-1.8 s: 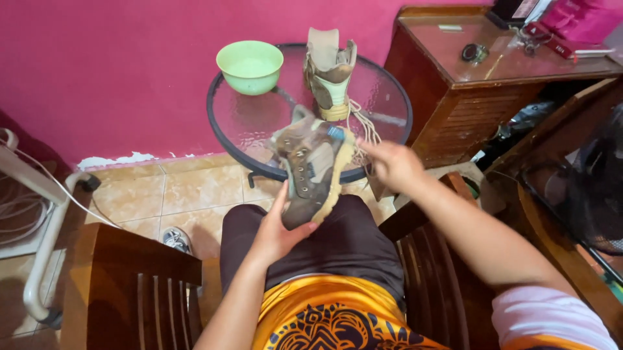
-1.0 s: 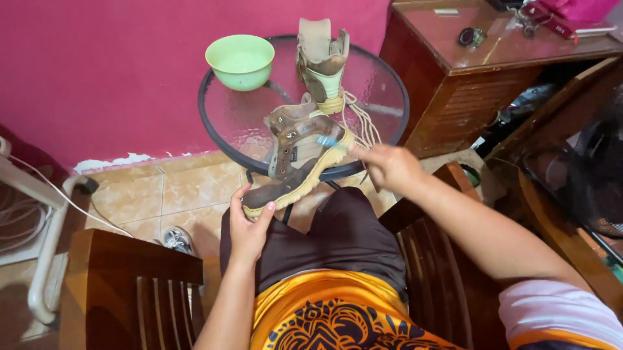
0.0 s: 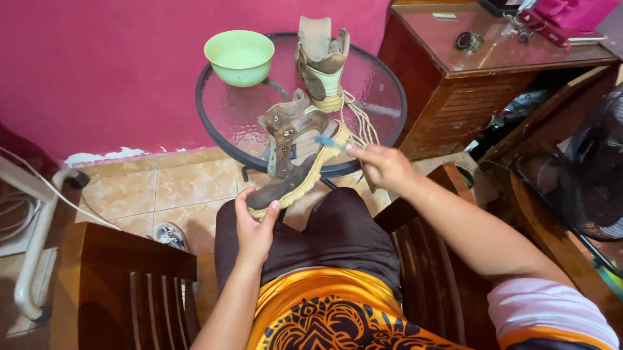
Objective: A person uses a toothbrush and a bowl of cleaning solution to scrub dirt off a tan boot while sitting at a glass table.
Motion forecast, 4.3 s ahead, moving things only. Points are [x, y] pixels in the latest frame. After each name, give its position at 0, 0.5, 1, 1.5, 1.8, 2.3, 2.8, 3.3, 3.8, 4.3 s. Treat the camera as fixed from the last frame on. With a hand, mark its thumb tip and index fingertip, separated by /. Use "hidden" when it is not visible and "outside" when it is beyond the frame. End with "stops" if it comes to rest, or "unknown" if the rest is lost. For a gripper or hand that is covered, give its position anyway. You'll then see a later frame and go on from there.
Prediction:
blue toothbrush: [340, 146] [357, 141] [364, 128] [355, 138] [347, 146] [341, 140] [342, 137] [346, 123] [338, 129] [328, 134]
left hand: [278, 202]/[254, 188] [282, 200]/[255, 188] [282, 201]/[255, 187] [286, 206]/[254, 191] [286, 205]/[262, 191] [288, 209]/[261, 193] [283, 209]/[258, 192] [280, 208]/[257, 192] [287, 210]/[260, 193] [291, 211]/[262, 195]
right hand: [365, 161]/[347, 148] [386, 152]/[367, 143] [389, 144]/[374, 136] [382, 151]/[364, 142] [373, 157]/[356, 150] [370, 156]/[351, 144] [370, 153]/[352, 143] [371, 140]/[355, 128] [363, 153]/[347, 138] [349, 164]/[336, 145]

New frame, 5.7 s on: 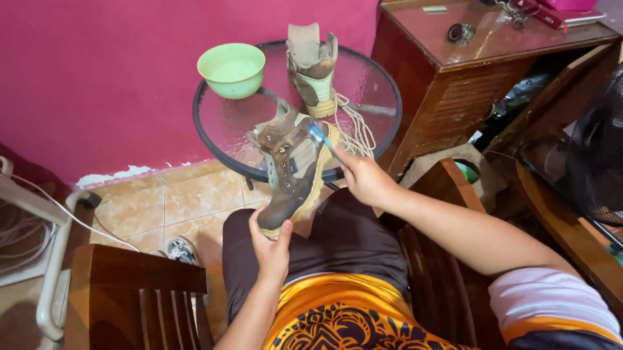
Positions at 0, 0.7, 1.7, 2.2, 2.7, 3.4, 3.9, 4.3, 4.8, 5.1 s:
blue toothbrush: [326, 142] [330, 131] [328, 124] [333, 131] [335, 137] [334, 130] [326, 136] [297, 149] [314, 142] [312, 149]
left hand: [293, 220]/[265, 207] [308, 222]/[272, 208] [312, 223]/[275, 210] [303, 225]/[272, 209] [300, 223]/[271, 208] [297, 221]/[272, 210] [299, 221]/[271, 210] [298, 220]/[270, 210] [304, 217]/[274, 207] [303, 216]/[273, 206]
right hand: [344, 170]/[333, 151] [341, 159]/[332, 140] [334, 146]/[328, 131] [345, 153]/[335, 140] [345, 163]/[335, 148] [344, 152]/[337, 132] [334, 160]/[326, 143] [322, 177]/[305, 154] [348, 163]/[325, 142] [341, 171]/[320, 152]

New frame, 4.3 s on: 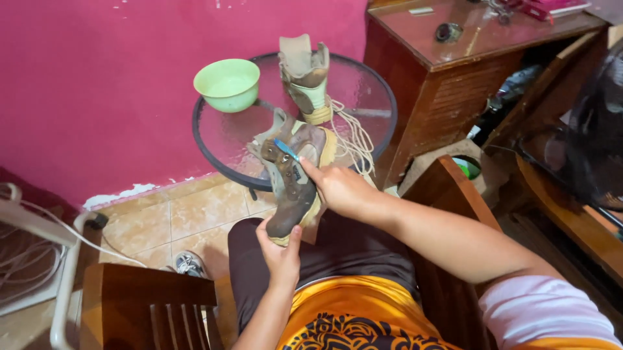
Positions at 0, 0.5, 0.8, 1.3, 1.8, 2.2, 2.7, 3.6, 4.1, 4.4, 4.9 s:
blue toothbrush: [294, 157] [310, 148] [309, 156] [322, 134] [318, 134] [309, 145] [326, 138] [333, 138] [333, 137] [328, 148] [329, 158]
right hand: [320, 182]/[302, 161] [345, 166]/[321, 148] [339, 175]/[317, 158] [349, 157]/[331, 142] [343, 160]/[325, 144] [335, 167]/[316, 152] [350, 161]/[333, 146] [358, 158]/[340, 145] [356, 158]/[340, 142] [351, 171]/[334, 155] [351, 176]/[339, 164]

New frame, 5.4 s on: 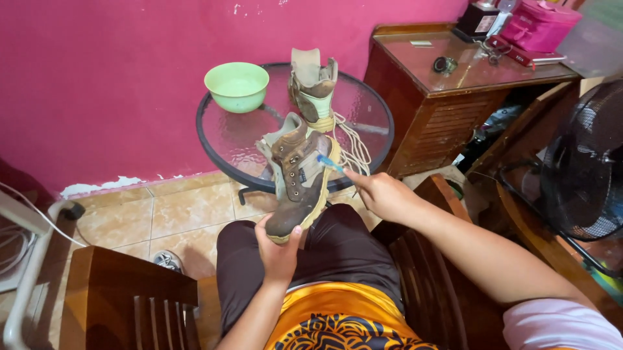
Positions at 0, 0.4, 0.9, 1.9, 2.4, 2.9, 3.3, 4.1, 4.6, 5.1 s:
blue toothbrush: [339, 168] [339, 170] [329, 191] [323, 205] [330, 186] [323, 207] [322, 206] [331, 186] [328, 201] [329, 184]
left hand: [302, 222]/[272, 211] [303, 224]/[272, 212] [303, 223]/[273, 214] [299, 224]/[274, 217] [296, 223]/[272, 215] [291, 222]/[269, 214] [288, 221]/[267, 214] [286, 221]/[268, 215] [286, 221]/[268, 215] [293, 222]/[271, 214]
right hand: [362, 189]/[348, 175] [357, 195]/[345, 176] [354, 212]/[337, 198] [355, 218]/[333, 212] [362, 199]/[339, 190] [355, 218]/[334, 210] [354, 214]/[331, 208] [361, 199]/[340, 188] [361, 206]/[340, 206] [360, 198]/[335, 187]

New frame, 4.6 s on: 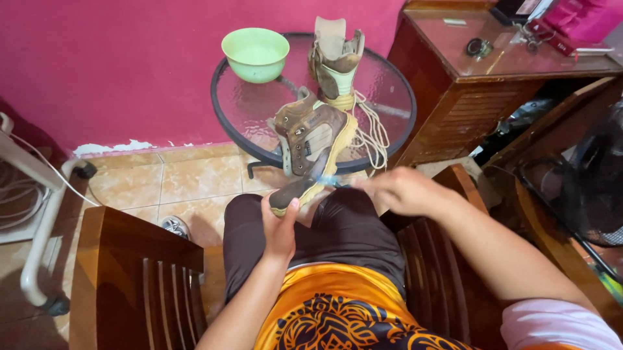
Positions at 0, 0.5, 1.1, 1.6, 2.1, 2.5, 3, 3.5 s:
blue toothbrush: [343, 183] [345, 165] [339, 156] [332, 173] [326, 157] [327, 173] [332, 151] [345, 156]
left hand: [298, 200]/[279, 192] [305, 202]/[282, 192] [310, 203]/[284, 190] [319, 208]/[286, 190] [318, 207]/[285, 189] [320, 209]/[288, 191] [317, 208]/[285, 190] [313, 207]/[287, 192]
right hand: [377, 192]/[355, 189] [377, 183]/[351, 169] [368, 177]/[346, 161] [367, 180]/[340, 172] [350, 162]/[359, 165] [357, 183]/[356, 177] [363, 158]/[346, 157] [377, 160]/[354, 155]

